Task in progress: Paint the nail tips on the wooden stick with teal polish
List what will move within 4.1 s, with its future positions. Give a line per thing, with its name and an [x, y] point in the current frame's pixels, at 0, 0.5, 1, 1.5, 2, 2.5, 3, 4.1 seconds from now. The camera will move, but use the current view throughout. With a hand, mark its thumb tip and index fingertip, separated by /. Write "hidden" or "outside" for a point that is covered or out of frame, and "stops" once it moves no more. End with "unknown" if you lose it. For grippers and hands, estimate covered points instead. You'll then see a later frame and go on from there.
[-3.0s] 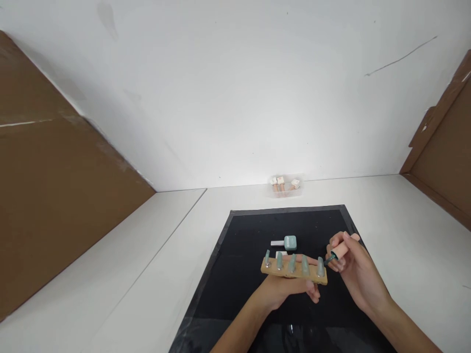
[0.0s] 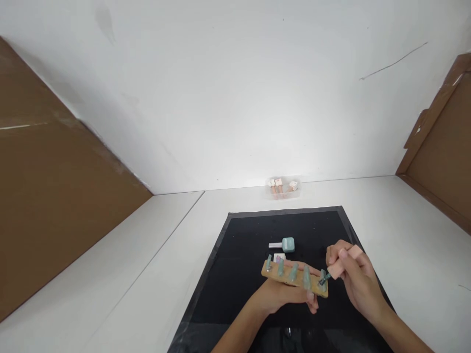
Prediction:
left hand: [316, 299]/[321, 280] [319, 301]/[322, 279] [321, 303]/[326, 281] [322, 303]/[327, 282] [320, 304]/[327, 283] stops
right hand: [339, 246]/[335, 270] [340, 246]/[339, 277] [339, 244]/[347, 278] [337, 251]/[344, 283] [337, 252]/[345, 284] [337, 250]/[343, 283] [336, 252]/[340, 284] [340, 249]/[344, 282]

